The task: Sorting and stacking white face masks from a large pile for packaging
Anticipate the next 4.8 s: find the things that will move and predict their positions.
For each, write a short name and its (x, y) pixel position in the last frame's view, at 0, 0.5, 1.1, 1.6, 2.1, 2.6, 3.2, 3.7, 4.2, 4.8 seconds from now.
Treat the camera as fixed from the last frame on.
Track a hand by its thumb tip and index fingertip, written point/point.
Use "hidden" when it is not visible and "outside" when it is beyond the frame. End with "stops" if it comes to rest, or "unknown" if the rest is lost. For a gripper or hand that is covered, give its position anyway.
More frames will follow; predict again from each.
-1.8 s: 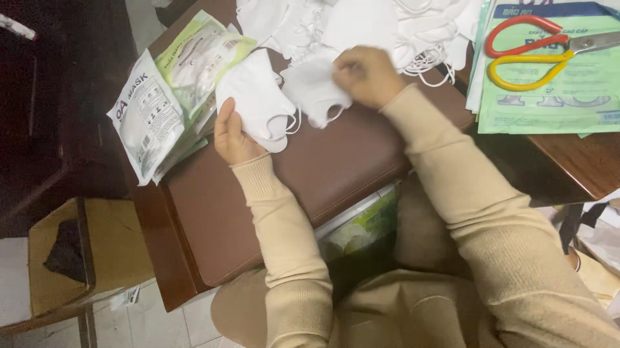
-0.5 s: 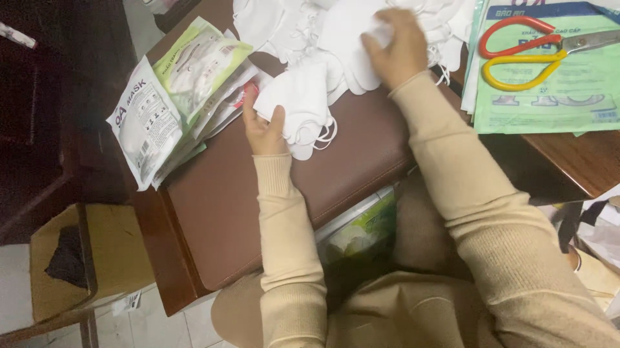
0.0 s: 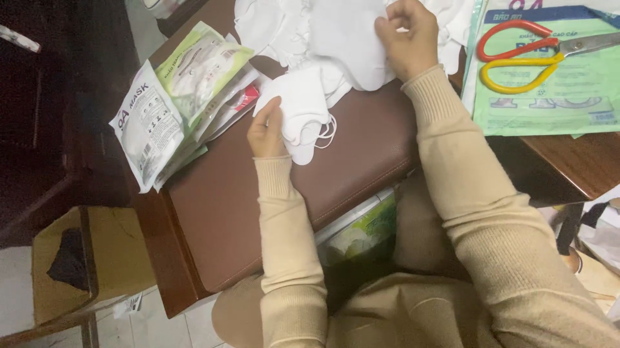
stack of white face masks: (295, 108) (299, 125) (294, 118) (290, 111) (253, 104) (256, 108) (264, 111) (286, 114) (287, 109) (291, 111)
white face mask: (351, 41) (313, 74) (313, 60) (292, 98) hidden hidden hidden hidden hidden hidden
bunch of white face masks: hidden hidden hidden hidden hidden hidden outside (378, 21) (368, 52) (363, 54)
left hand: (277, 108)/(276, 100) (262, 103)/(278, 93) (260, 106)/(272, 96) (276, 105)/(259, 93) (240, 117)/(232, 107) (246, 120)/(241, 105) (249, 122)/(242, 112) (272, 122)/(265, 109) (271, 117)/(268, 106) (275, 117)/(273, 106)
right hand: (380, 22)/(385, 19) (339, 59)/(345, 59) (342, 50)/(352, 49) (318, 89)/(322, 83) (316, 111)/(311, 76) (307, 82)/(298, 71) outside unknown

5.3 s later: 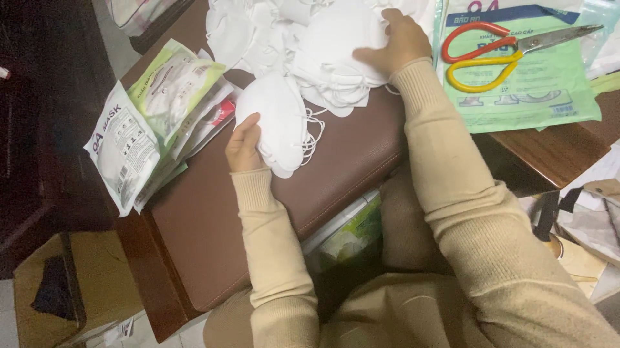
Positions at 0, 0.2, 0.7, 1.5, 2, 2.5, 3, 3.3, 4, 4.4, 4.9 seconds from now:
white face mask: hidden (334, 43) (333, 45) (271, 109) hidden hidden hidden hidden hidden hidden hidden
white face mask: hidden hidden hidden (348, 46) (343, 45) (280, 105) hidden hidden hidden hidden hidden
white face mask: hidden hidden hidden hidden hidden hidden (340, 50) (341, 55) (338, 71) (330, 74) (280, 117)
left hand: (258, 128)/(255, 117) (259, 127)/(256, 116) (262, 125)/(254, 113) (254, 113)/(262, 118) (264, 122)/(265, 108) (254, 112)/(263, 117) (259, 116)/(265, 119) (260, 115)/(265, 113) (260, 116)/(267, 119) (257, 118)/(261, 114) (267, 109)/(267, 107)
right hand: (356, 54)/(384, 14) (360, 59)/(379, 17) (353, 51)/(366, 39) (284, 115)/(285, 107) (370, 60)/(374, 45) (281, 136)/(284, 136) (355, 77)/(378, 47) (361, 71)/(369, 62) (350, 64)/(361, 40) (340, 56)/(343, 35) (271, 110)/(266, 75)

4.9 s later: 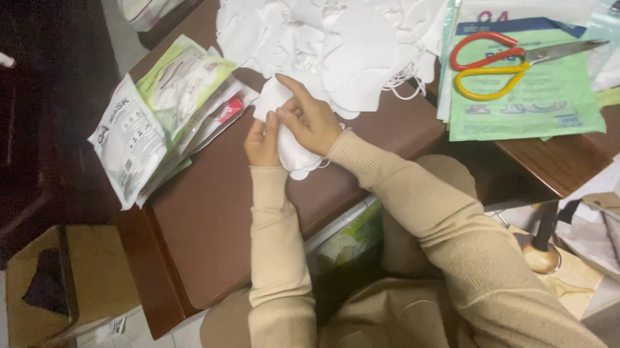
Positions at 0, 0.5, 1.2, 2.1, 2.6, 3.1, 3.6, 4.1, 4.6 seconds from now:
stack of white face masks: (291, 126) (292, 114) (285, 114) (281, 112) (304, 142) (284, 121) (286, 124) (293, 100) (296, 91)
white face mask: hidden (361, 62) (349, 54) (360, 73) (312, 131) (281, 115) hidden hidden hidden
white face mask: hidden hidden hidden hidden hidden (353, 88) (351, 98) (329, 52) (294, 79)
left hand: (276, 109)/(276, 107) (290, 106)/(283, 95) (277, 117)/(263, 101) (272, 116)/(259, 102) (277, 118)/(291, 122) (274, 123)/(254, 103) (274, 125)/(258, 104) (286, 93)/(267, 78) (288, 98)/(248, 84)
right hand: (281, 110)/(278, 75) (288, 98)/(298, 60) (369, 41)/(365, 21) (351, 51)/(341, 51) (307, 107)/(305, 100) (359, 64)/(360, 46) (345, 85)/(345, 70) (360, 35)/(364, 34) (354, 45)/(357, 44)

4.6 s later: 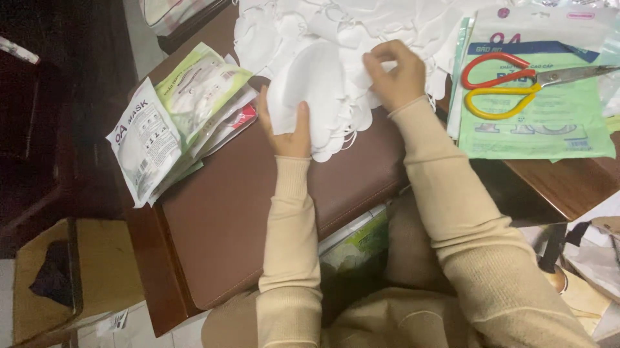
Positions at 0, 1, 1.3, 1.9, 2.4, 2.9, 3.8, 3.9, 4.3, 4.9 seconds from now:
stack of white face masks: (310, 99) (309, 103) (276, 102) (271, 106) (271, 106) (276, 109) (289, 111) stops
white face mask: hidden hidden hidden (323, 71) (341, 74) (337, 80) (292, 107) hidden hidden hidden
white face mask: hidden hidden hidden hidden hidden hidden hidden (343, 91) (349, 86) (304, 95)
left hand: (301, 105)/(263, 90) (302, 116)/(300, 104) (275, 110)/(269, 100) (272, 112)/(264, 101) (265, 116)/(263, 105) (273, 116)/(269, 105) (282, 111)/(287, 118) (279, 112)/(276, 103) (281, 114)/(278, 101) (282, 108)/(283, 102)
right hand: (369, 57)/(372, 56) (325, 68)/(316, 73) (313, 79)/(318, 66) (338, 81)/(343, 58) (348, 71)/(377, 31) (348, 82)/(369, 45) (318, 92)/(323, 69) (338, 74)/(350, 54) (358, 79)/(366, 61) (322, 84)/(326, 85)

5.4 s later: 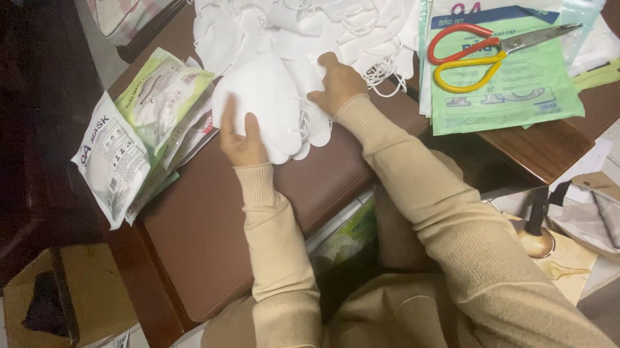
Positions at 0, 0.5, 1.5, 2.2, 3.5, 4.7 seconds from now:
stack of white face masks: (260, 106) (258, 113) (247, 107) (266, 106) (265, 110) (272, 108)
white face mask: (312, 87) (286, 64) (247, 102) hidden hidden hidden
white face mask: hidden hidden (315, 55) (325, 53) (317, 27) (274, 95)
left hand: (249, 114)/(229, 99) (234, 109)/(243, 102) (235, 115)/(189, 107) (253, 114)/(246, 103) (251, 109)/(247, 104) (255, 109)/(259, 122)
right hand: (312, 95)/(322, 64) (312, 51)/(317, 54) (333, 54)/(342, 46) (358, 46)/(360, 44) (338, 27)/(343, 31) (353, 15)/(363, 22)

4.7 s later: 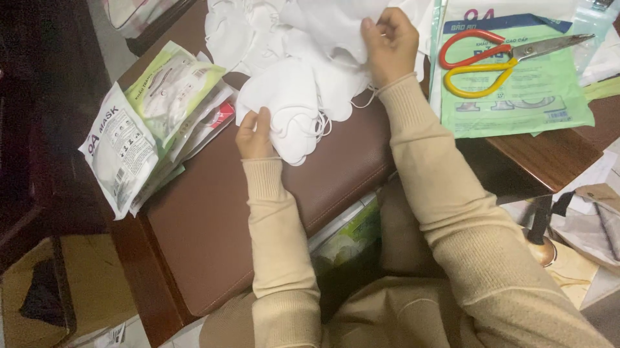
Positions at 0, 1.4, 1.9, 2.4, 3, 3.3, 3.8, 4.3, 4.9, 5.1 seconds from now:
stack of white face masks: (281, 108) (281, 112) (282, 104) (257, 103) (259, 106) (262, 106) (273, 106) (281, 107) (260, 106) (232, 117)
white face mask: (337, 27) (290, 83) (284, 98) hidden hidden hidden hidden hidden hidden hidden
white face mask: hidden hidden hidden (313, 29) (315, 47) (324, 52) (306, 74) (287, 99) (258, 102) hidden
left hand: (264, 108)/(267, 121) (262, 107)/(266, 103) (269, 108)/(270, 116) (239, 115)/(219, 111) (241, 118)/(197, 116) (245, 113)/(231, 104) (260, 118)/(264, 104) (269, 107)/(258, 99) (251, 116)/(242, 103) (224, 122)/(213, 111)
right hand: (366, 19)/(377, 27) (310, 68)/(322, 71) (335, 65)/(338, 52) (311, 62)/(318, 49) (345, 55)/(333, 24) (339, 35)/(337, 28) (313, 58)/(303, 51) (307, 62)/(306, 44) (324, 48)/(325, 47) (295, 101)/(311, 70)

